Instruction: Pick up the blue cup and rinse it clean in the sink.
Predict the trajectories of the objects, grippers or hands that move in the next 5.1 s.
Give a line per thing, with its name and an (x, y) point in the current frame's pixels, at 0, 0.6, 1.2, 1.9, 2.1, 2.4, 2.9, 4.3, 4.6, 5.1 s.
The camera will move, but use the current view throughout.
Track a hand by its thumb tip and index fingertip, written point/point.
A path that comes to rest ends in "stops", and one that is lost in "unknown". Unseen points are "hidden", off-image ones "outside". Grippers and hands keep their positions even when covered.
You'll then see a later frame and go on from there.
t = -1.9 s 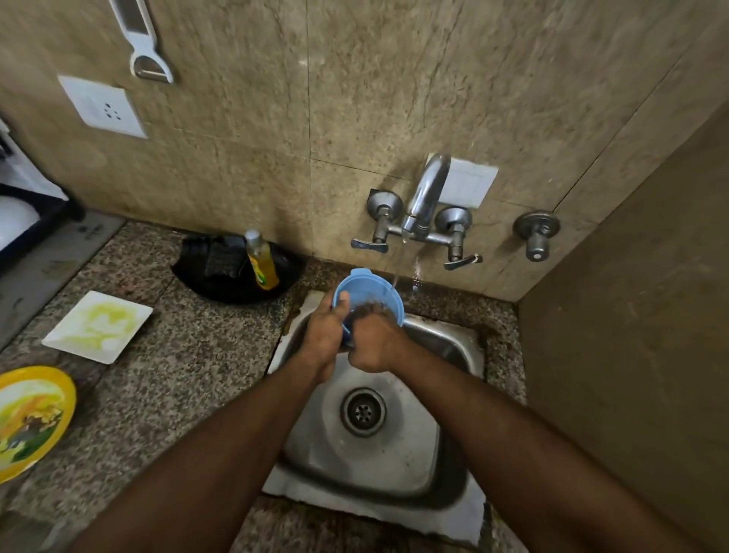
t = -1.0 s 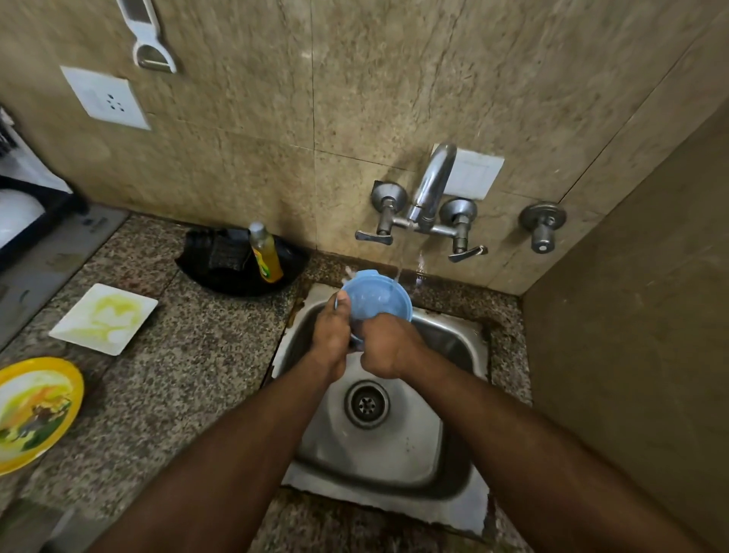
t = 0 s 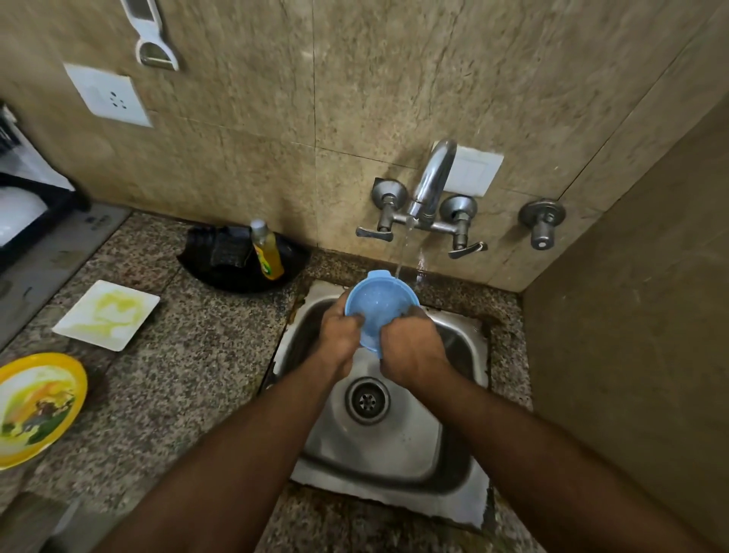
blue plastic cup: (382, 308) (380, 308) (385, 316) (374, 344) (373, 342) (378, 313) (374, 298) (379, 291) (385, 311) (403, 312)
left hand: (361, 317)/(365, 293) (364, 320)/(360, 320) (364, 319)/(371, 312) (360, 312)/(360, 321) (365, 308)/(367, 321) (363, 307)/(369, 314) (365, 300)/(366, 293) (362, 301)/(362, 307) (377, 294)/(369, 311) (390, 292)/(394, 300)
right hand: (383, 345)/(390, 337) (392, 347)/(391, 347) (396, 346)/(391, 341) (392, 348)/(379, 338) (376, 342)/(371, 330) (369, 355)/(358, 339) (404, 310)/(397, 290) (388, 334)/(402, 320) (408, 332)/(406, 325) (424, 347)/(427, 338)

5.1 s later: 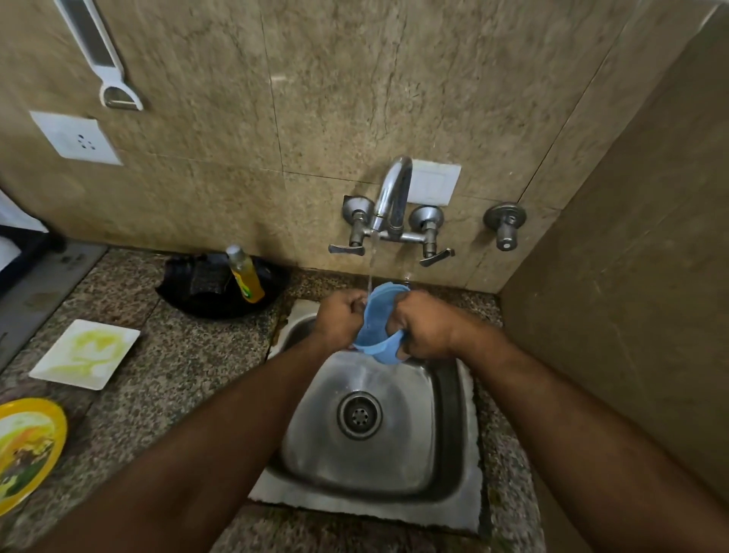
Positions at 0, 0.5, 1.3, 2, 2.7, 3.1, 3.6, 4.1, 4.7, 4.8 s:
blue plastic cup: (380, 323) (359, 340) (382, 318) (366, 325) (350, 296) (368, 324) (347, 310) (353, 332) (353, 332) (361, 333)
left hand: (367, 305)/(372, 312) (367, 297)/(329, 320) (359, 339)/(369, 322) (352, 295)/(360, 308) (351, 283)/(366, 290) (351, 278)/(368, 286) (343, 263)/(360, 271) (349, 282)/(367, 289) (349, 272)/(369, 285) (351, 270)/(371, 285)
right hand: (403, 355)/(404, 346) (376, 371)/(384, 362) (392, 355)/(398, 352) (383, 289)/(380, 294) (352, 302)/(359, 281) (369, 271)/(369, 287) (350, 268)/(348, 259) (361, 286)/(363, 288) (359, 284)/(362, 284) (366, 273)/(368, 288)

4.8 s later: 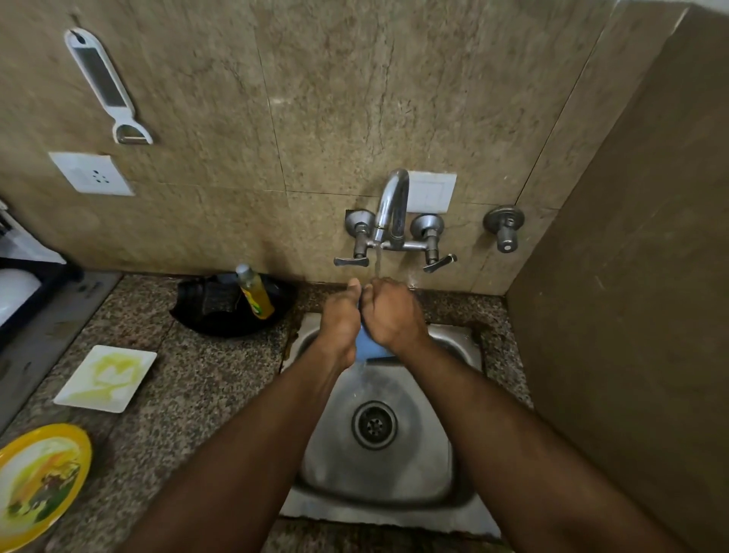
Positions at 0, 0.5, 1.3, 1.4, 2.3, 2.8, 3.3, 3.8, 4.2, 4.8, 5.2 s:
blue plastic cup: (370, 342) (359, 329) (375, 325) (379, 323) (361, 311) (381, 325) (372, 324) (360, 309) (370, 310) (378, 309) (382, 308)
left hand: (357, 281)/(377, 294) (353, 285)/(372, 292) (367, 285)/(382, 297) (369, 296)/(382, 301) (331, 312)/(351, 309) (340, 299)/(359, 315) (348, 289)/(380, 312) (347, 315)/(355, 304) (351, 323)/(354, 313) (365, 329)/(348, 284) (358, 335)/(350, 284)
right hand: (372, 283)/(375, 298) (361, 292)/(367, 289) (387, 277)/(389, 295) (393, 278)/(397, 295) (360, 316)/(393, 283) (382, 319)/(394, 310) (390, 363)/(362, 316) (388, 352)/(382, 345) (396, 343)/(377, 329) (426, 284)/(444, 245) (418, 313)/(441, 258)

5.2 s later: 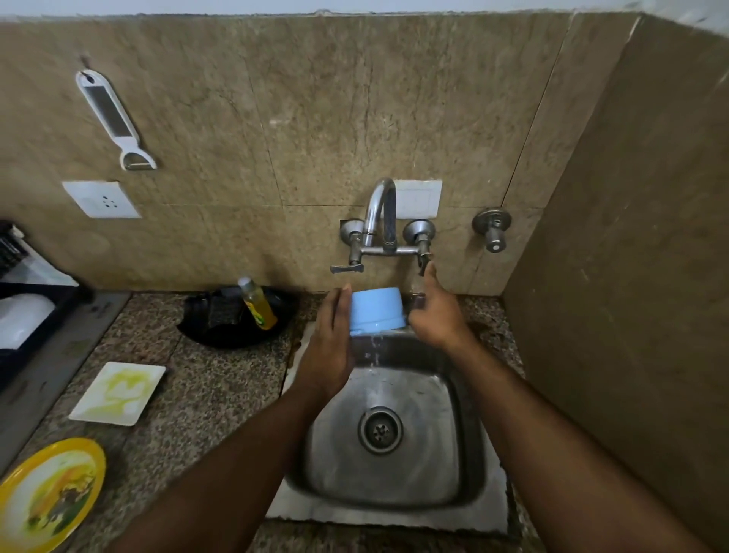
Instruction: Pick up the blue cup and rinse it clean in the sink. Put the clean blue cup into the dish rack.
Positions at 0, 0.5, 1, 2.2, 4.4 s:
blue plastic cup: (376, 310) (371, 310) (377, 316) (349, 368) outside
left hand: (354, 337)/(344, 288) (361, 332)/(341, 280) (356, 338)/(333, 289) (336, 380)/(325, 332) outside
right hand: (411, 313)/(430, 260) (388, 319)/(384, 301) (387, 335)/(399, 282) (372, 318)/(369, 325) outside

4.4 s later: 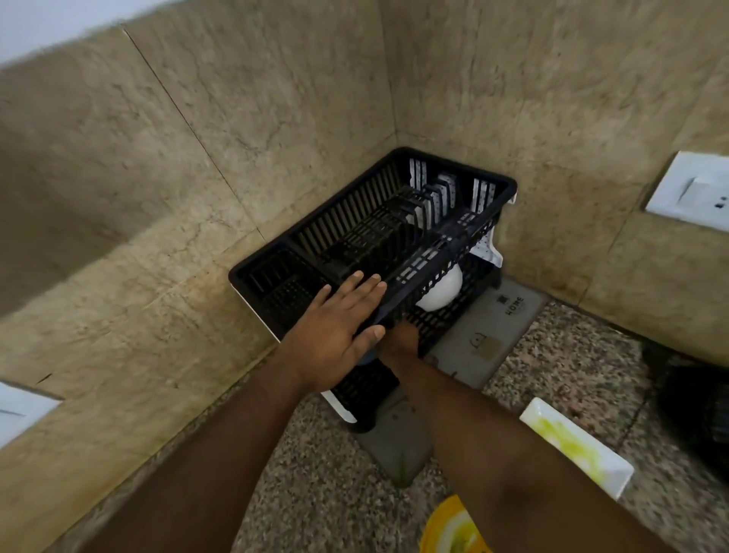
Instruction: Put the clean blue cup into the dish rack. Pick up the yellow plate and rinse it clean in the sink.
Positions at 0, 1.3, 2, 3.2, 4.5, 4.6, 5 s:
blue plastic cup: (368, 355) (427, 456) hidden hidden hidden hidden hidden
left hand: (381, 324)/(382, 281) outside outside unknown
right hand: (375, 319)/(386, 310) outside unknown

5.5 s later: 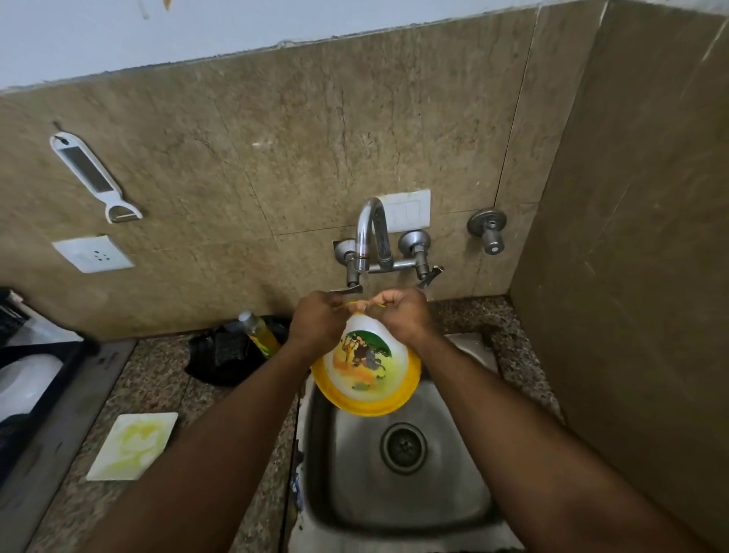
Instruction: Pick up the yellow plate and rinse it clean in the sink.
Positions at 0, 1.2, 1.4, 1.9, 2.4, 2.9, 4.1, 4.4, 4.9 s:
yellow picture plate: (366, 360) (366, 348) (371, 351) (361, 349) (365, 350) (360, 350) (357, 337) (355, 325) (368, 324)
left hand: (350, 304)/(349, 316) (338, 286)/(327, 318) (347, 290)/(345, 311) (341, 286)/(318, 321) (344, 292)/(341, 308) (343, 288)/(320, 321) (313, 288)/(316, 314) (301, 297)/(314, 309) (310, 310)/(329, 320)
right hand: (358, 303)/(371, 313) (366, 290)/(371, 300) (357, 289)/(377, 300) (359, 292)/(367, 304) (364, 297)/(358, 296) (365, 297)/(357, 298) (378, 303)/(366, 289) (398, 314)/(387, 279) (349, 363)/(349, 334)

